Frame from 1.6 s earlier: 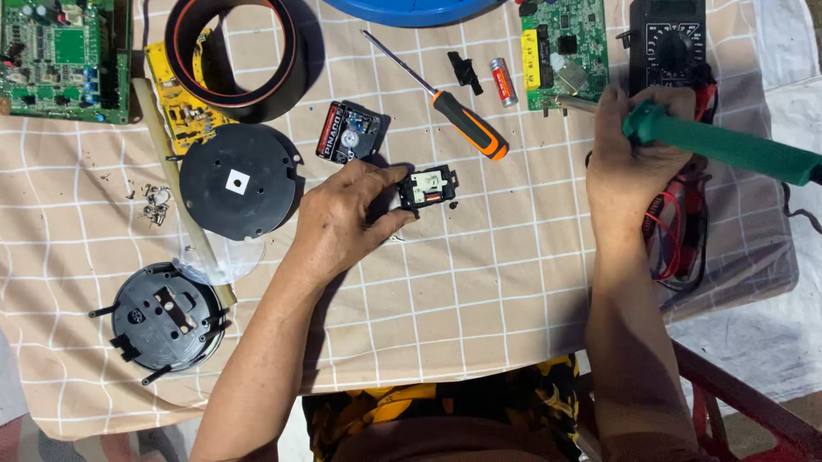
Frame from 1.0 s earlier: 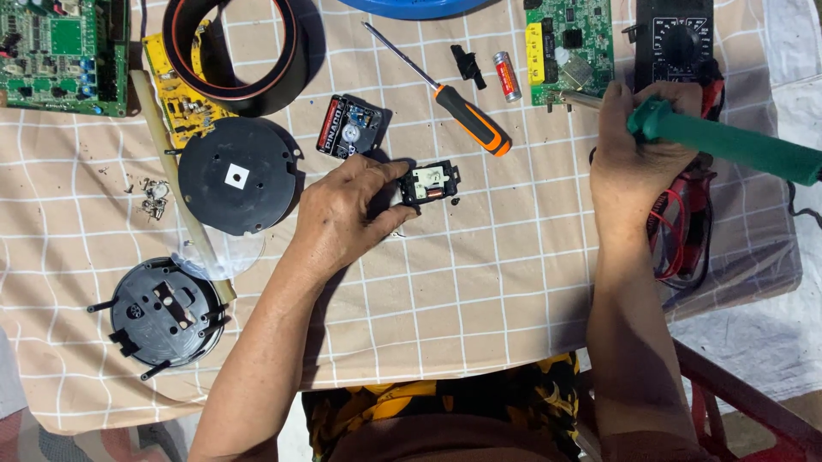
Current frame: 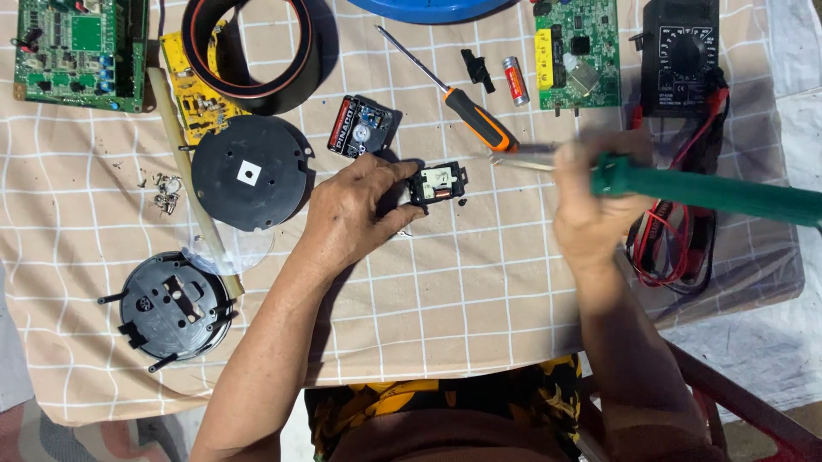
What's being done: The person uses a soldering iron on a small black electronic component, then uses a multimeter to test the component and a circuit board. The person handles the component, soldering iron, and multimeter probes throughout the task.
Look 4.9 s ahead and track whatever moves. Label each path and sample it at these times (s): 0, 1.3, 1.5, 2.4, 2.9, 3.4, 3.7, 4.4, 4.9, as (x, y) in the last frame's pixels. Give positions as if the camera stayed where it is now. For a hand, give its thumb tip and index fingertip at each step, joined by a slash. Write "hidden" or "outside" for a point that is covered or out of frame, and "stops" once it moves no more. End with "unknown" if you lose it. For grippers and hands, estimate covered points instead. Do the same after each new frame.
green soldering iron: (668, 185) (608, 186) (609, 186) (691, 181) (729, 143) (714, 136) stops
right hand: (564, 134)/(579, 155) (508, 157)/(528, 180) (507, 157)/(527, 180) (581, 130)/(590, 153) (652, 84)/(661, 114) (638, 86)/(644, 116) stops

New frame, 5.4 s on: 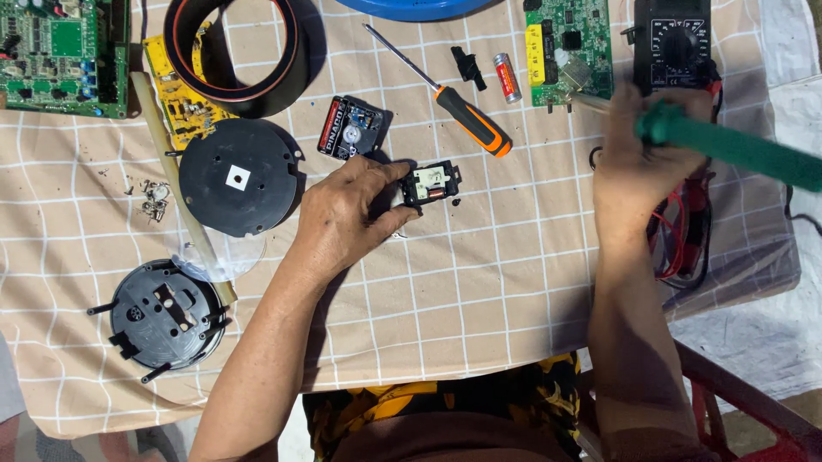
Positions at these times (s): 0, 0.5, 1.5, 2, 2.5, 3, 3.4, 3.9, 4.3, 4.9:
green soldering iron: (709, 139) (644, 183) (611, 180) (611, 180) (611, 180) (774, 153) (719, 133) (699, 178) (561, 221) (548, 220)
right hand: (629, 84)/(643, 113) (547, 148)/(562, 168) (511, 156)/(530, 182) (510, 154)/(527, 181) (507, 156)/(527, 181) (698, 92)/(697, 132) (643, 82)/(656, 102) (619, 107)/(644, 130) (474, 186)/(496, 199) (465, 183)/(486, 199)

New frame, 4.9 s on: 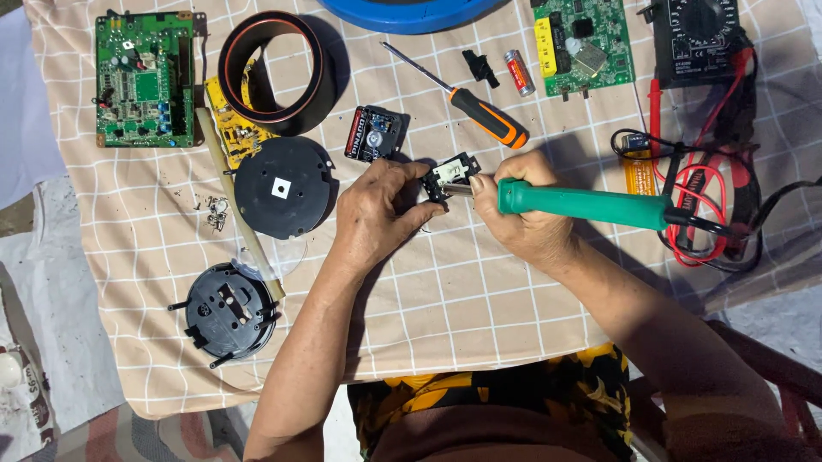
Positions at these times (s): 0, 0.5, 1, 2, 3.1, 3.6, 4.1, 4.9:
green soldering iron: (563, 203) (563, 201) (575, 204) (566, 199) (568, 208) (631, 187) (630, 161) (615, 160)
right hand: (479, 174)/(499, 187) (480, 173)/(499, 187) (485, 173)/(503, 186) (479, 174)/(501, 186) (481, 175)/(501, 187) (521, 148)/(540, 166) (533, 133)/(552, 160) (516, 139)/(535, 163)

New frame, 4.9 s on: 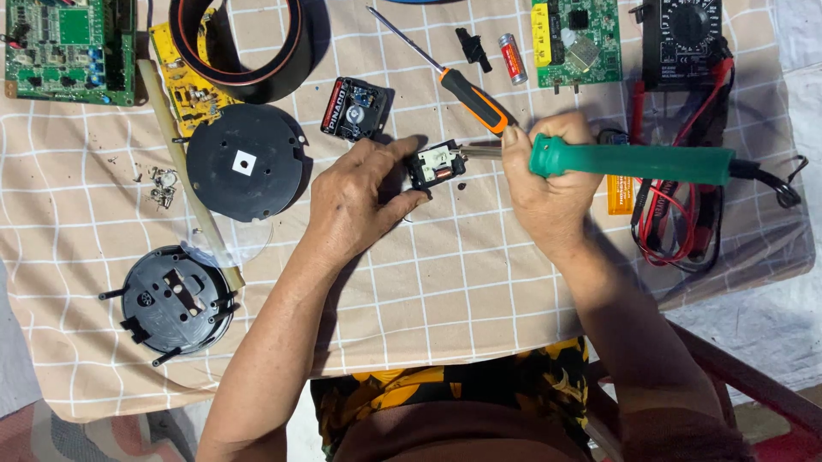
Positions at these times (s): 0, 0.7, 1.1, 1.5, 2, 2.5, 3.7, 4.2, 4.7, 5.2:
green soldering iron: (606, 159) (697, 109) (715, 83) (708, 96) stops
left hand: (422, 198)/(415, 144) (425, 198)/(419, 152) (424, 196)/(418, 143) (429, 198)/(416, 143) (421, 195)/(406, 150) (419, 191)/(402, 138) (416, 185)/(398, 128) (417, 185)/(399, 130) stops
right hand: (509, 129)/(528, 156) (639, 46)/(658, 56) (700, 12)/(666, 14) (681, 60)/(674, 55) (422, 183)/(446, 151) (430, 180)/(427, 145) (423, 178)/(416, 141) (421, 183)/(418, 140) (423, 178)/(418, 145) (422, 176)/(420, 151)

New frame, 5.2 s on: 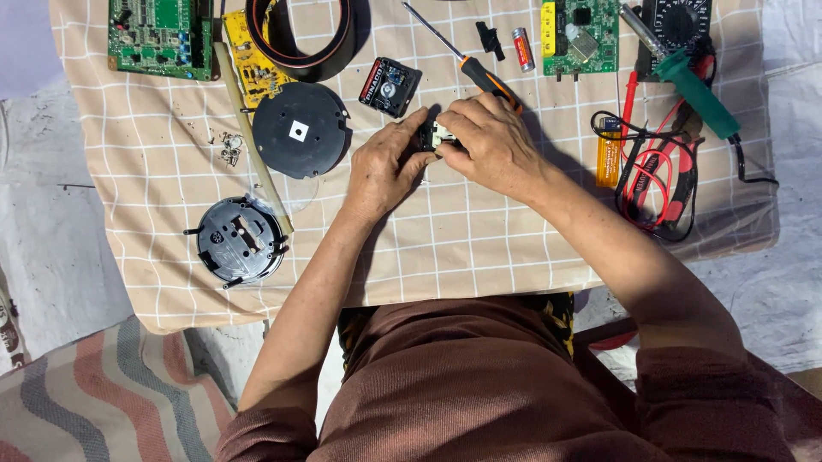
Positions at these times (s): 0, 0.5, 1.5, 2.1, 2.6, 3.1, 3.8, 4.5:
small black and white electronic component: (439, 133) (439, 133) (437, 135) (438, 136) (452, 135) (458, 146) (463, 139) (463, 139)
left hand: (437, 154)/(426, 106) (437, 155)/(427, 108) (439, 159)/(426, 112) (438, 157)/(426, 110) (443, 160)/(432, 115) (430, 164)/(419, 127) (413, 168)/(411, 119) (391, 182)/(387, 128)
right hand: (440, 142)/(440, 121) (441, 140)/(440, 122) (437, 147)/(437, 120) (440, 142)/(436, 122) (472, 146)/(465, 109) outside outside outside

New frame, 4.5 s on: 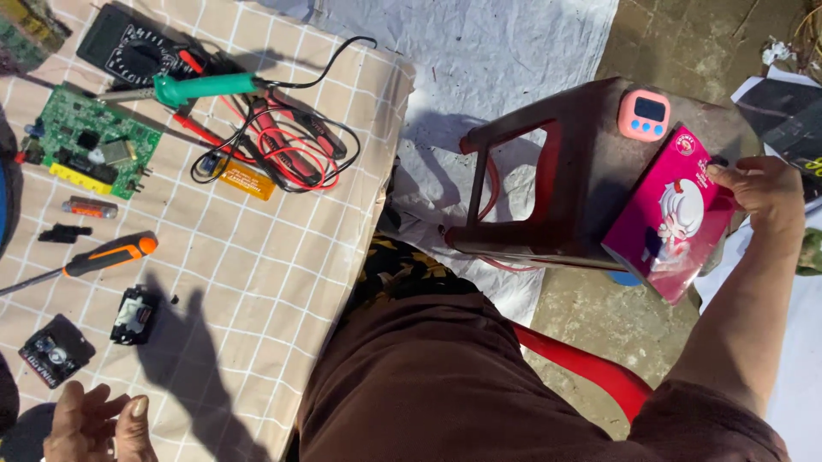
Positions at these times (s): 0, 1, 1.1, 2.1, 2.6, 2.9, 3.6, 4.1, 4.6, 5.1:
tiny metal strip: hidden (180, 345) (180, 345) (162, 386) (191, 380) (194, 380) (190, 388) hidden hidden hidden
left hand: (137, 400)/(76, 382) outside outside (201, 430)/(187, 427) (185, 398)/(170, 388) (192, 380)/(189, 374) (176, 388)/(184, 384) (145, 384)/(154, 384) (121, 378)/(119, 374) (126, 423)/(119, 422)

